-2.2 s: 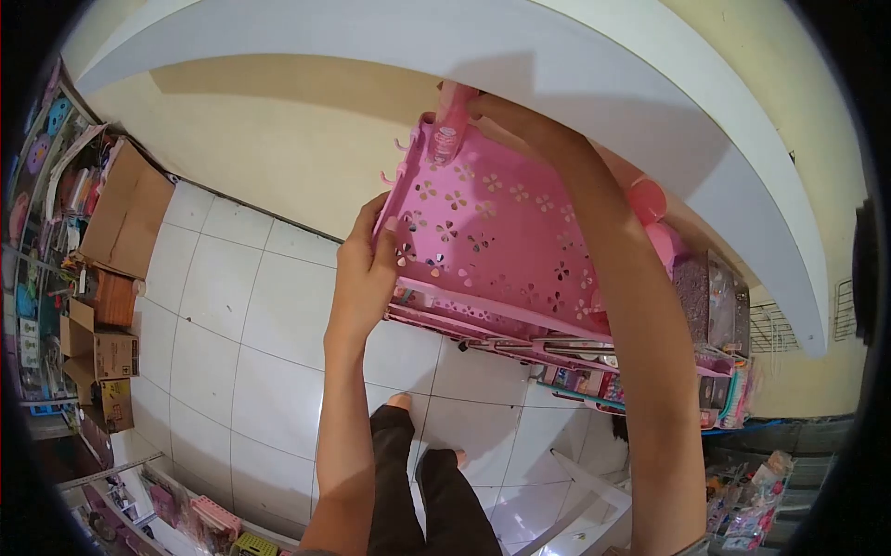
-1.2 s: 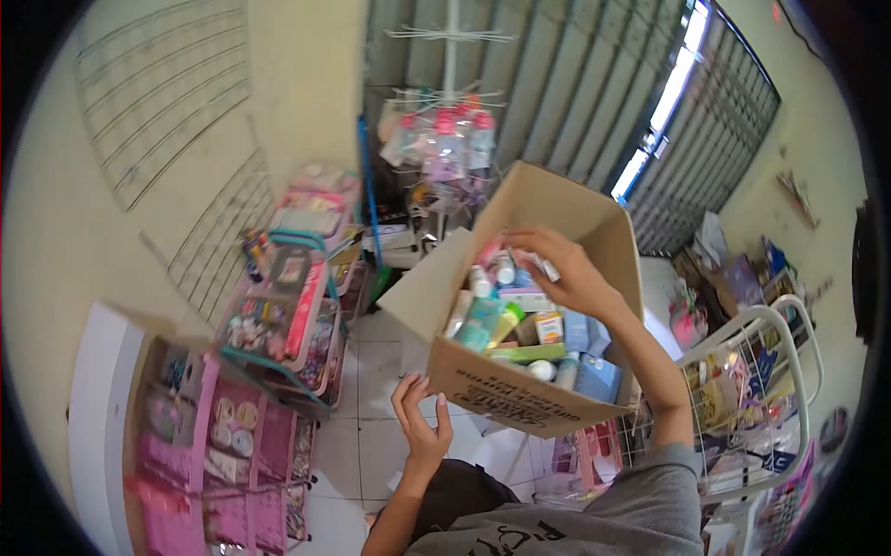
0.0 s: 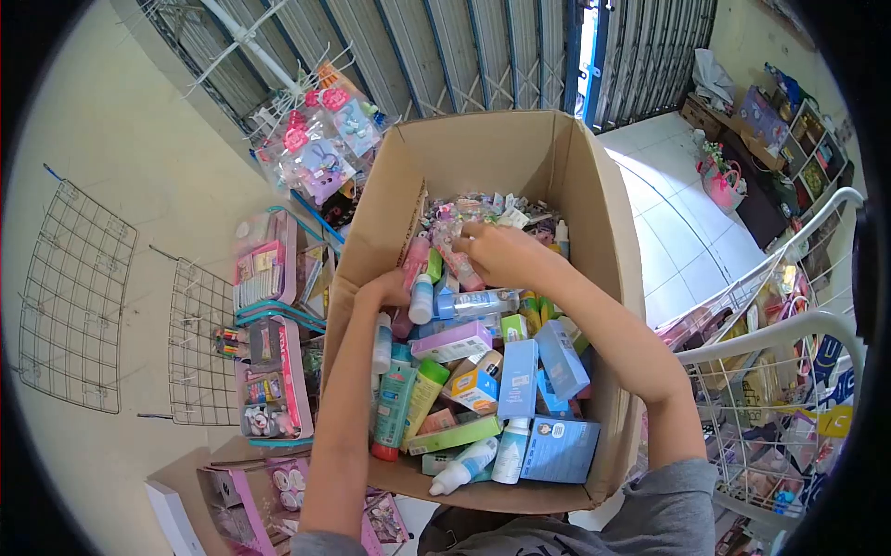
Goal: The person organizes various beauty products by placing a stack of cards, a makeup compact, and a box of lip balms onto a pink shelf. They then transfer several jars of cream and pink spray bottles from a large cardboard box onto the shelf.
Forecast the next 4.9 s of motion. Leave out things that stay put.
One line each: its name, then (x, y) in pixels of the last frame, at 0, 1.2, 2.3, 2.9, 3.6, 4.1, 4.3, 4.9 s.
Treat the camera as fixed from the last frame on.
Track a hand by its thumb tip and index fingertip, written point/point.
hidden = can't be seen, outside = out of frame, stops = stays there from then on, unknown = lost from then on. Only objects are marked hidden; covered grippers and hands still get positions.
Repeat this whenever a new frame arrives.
pink spray bottle: hidden (396, 302) outside outside outside stops
pink spray bottle with white label: (415, 263) (187, 532) hidden outside outside outside outside outside
left hand: (403, 305)/(406, 292) (220, 536)/(232, 511) unknown
right hand: (479, 259)/(462, 249) (413, 320)/(396, 298) outside outside outside outside outside outside

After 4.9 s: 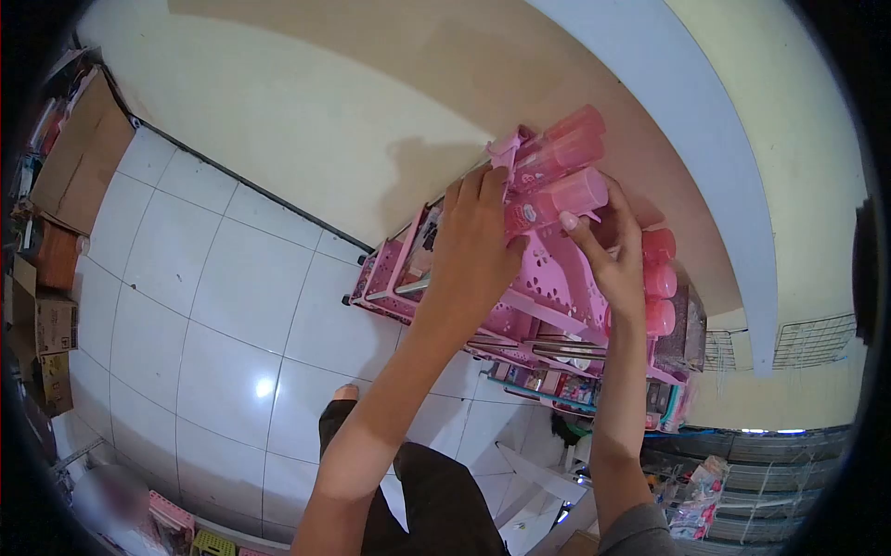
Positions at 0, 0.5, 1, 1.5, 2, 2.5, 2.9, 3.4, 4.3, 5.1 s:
pink spray bottle with white label: (555, 202) (561, 188) (538, 183) stops
left hand: (518, 239)/(508, 172) (517, 221)/(505, 153) (499, 229)/(478, 152) (670, 532)/(684, 517) outside (624, 554)/(627, 550) outside outside unknown
right hand: (563, 215)/(578, 174) (565, 197)/(591, 158) (629, 332)/(648, 280) outside outside outside outside outside outside/(635, 553) outside/(630, 555)

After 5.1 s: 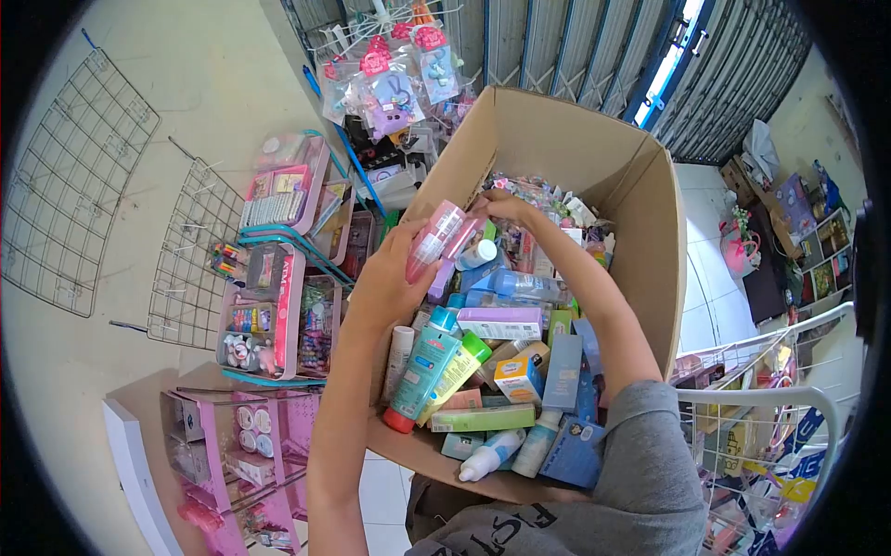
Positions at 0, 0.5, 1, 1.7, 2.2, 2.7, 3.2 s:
pink spray bottle: (434, 239) (396, 301) (188, 555) outside outside outside outside
pink spray bottle: (464, 235) (481, 166) (203, 550) outside outside outside outside
left hand: (438, 263)/(421, 222) (389, 335)/(368, 287) outside/(164, 544) outside outside outside outside
right hand: (470, 216)/(473, 210) (487, 126)/(470, 87) (160, 514)/(177, 502) outside outside outside outside

